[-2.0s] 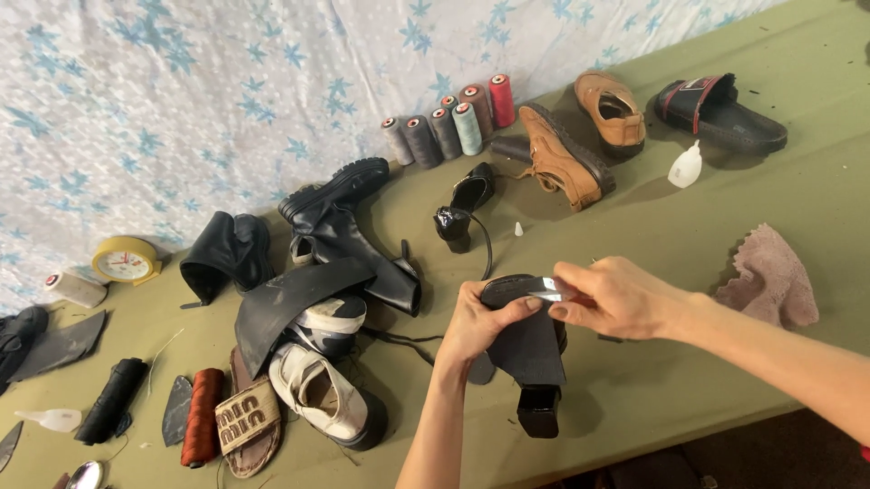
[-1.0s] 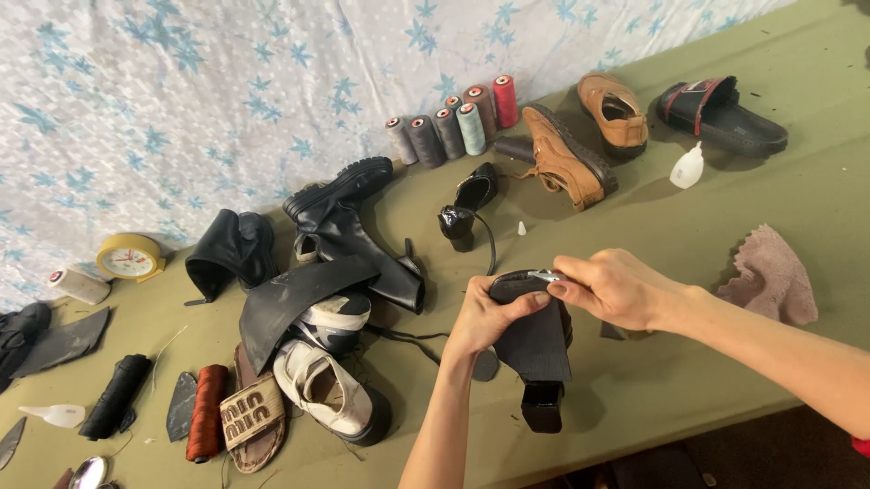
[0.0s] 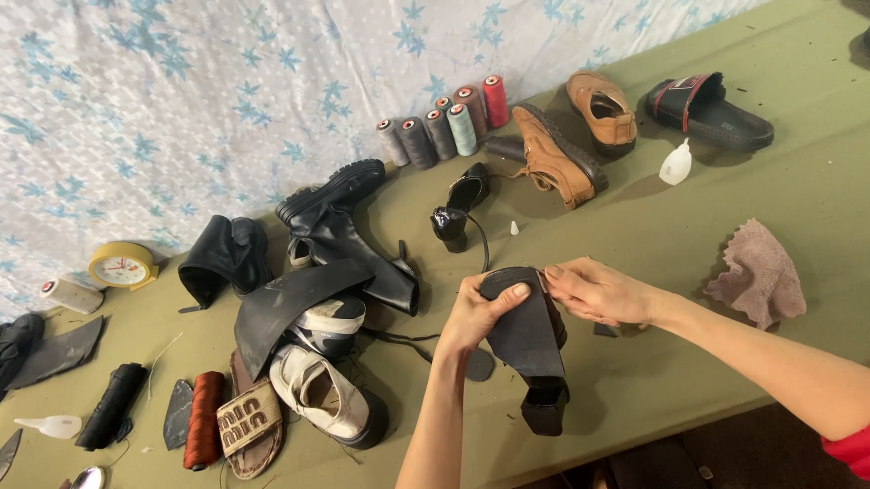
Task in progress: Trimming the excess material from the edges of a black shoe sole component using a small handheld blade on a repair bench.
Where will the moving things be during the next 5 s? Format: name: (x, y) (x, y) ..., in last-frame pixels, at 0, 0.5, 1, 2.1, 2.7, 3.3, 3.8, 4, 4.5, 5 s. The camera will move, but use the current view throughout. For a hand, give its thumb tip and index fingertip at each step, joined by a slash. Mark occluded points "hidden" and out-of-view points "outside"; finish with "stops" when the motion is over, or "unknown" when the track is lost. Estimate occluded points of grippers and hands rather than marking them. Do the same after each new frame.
black block-heel shoe: (542, 378) (544, 376) (510, 363) (449, 344) stops
black rubber sole piece: (523, 330) (525, 325) (477, 321) (536, 364) (532, 370) (536, 383) (531, 389) (533, 382) (533, 376) (535, 387)
red-handled snips: (549, 283) (549, 276) (564, 305) (559, 330) (556, 328) (557, 338) (557, 346) (570, 355) (585, 368) (580, 365)
left hand: (536, 285)/(524, 295) (529, 276)/(522, 274) (446, 285)/(445, 274) (528, 318)/(511, 308) (531, 324)/(511, 315) (540, 336)/(520, 328) (542, 343)/(518, 332) (543, 339)/(521, 324) (539, 329)/(516, 320) (547, 337)/(548, 338)
right hand: (550, 263)/(576, 302) (549, 287)/(577, 309) (565, 313)/(569, 323) (559, 333)/(568, 357) (560, 332)/(560, 359) (558, 342)/(585, 376) (555, 348)/(572, 390) (562, 338)/(582, 386) stops

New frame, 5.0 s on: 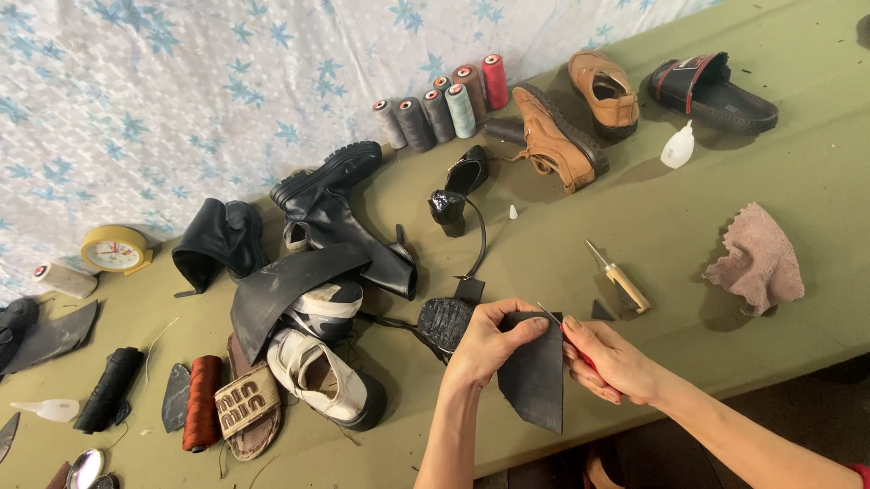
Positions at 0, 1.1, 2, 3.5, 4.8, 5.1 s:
black rubber sole piece: (533, 371) (528, 375) (536, 368) (526, 323) (505, 320) (470, 318)
red-handled snips: (578, 349) (560, 335) (586, 346) (558, 307) hidden (576, 323)
left hand: (546, 321)/(546, 322) (548, 331)/(544, 333) (562, 324)/(558, 326) (498, 294)/(495, 273) (513, 321)/(501, 320) (481, 321)/(473, 313)
right hand: (566, 320)/(576, 364) (560, 331)/(585, 359) (576, 319)/(586, 364) (565, 305)/(546, 303) (557, 328)/(543, 326) (587, 332)/(590, 324)

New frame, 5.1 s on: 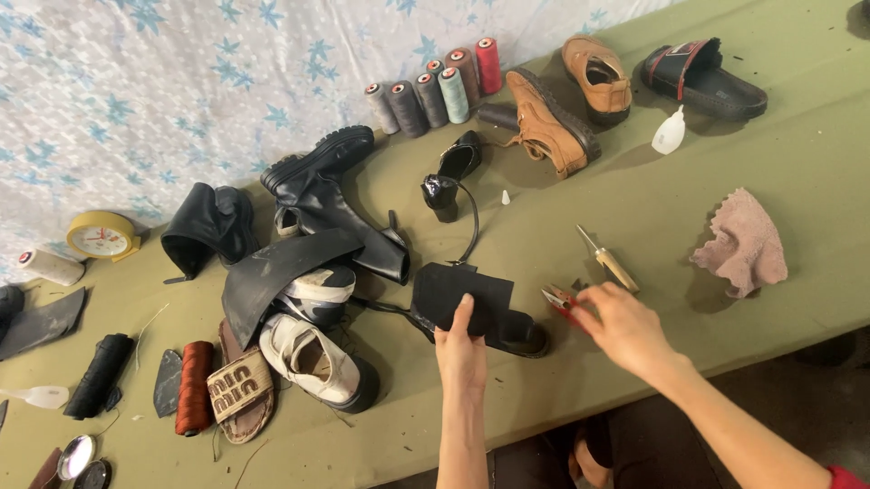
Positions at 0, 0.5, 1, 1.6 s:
black rubber sole piece: (461, 300) (471, 296) (463, 306) (496, 331)
left hand: (472, 302)/(465, 296) (491, 297)/(475, 280) (472, 313)/(460, 303) (503, 350)/(489, 321)
right hand: (576, 315)/(579, 306) (574, 314)/(565, 314) (560, 307)/(560, 318) (512, 326)/(512, 311)

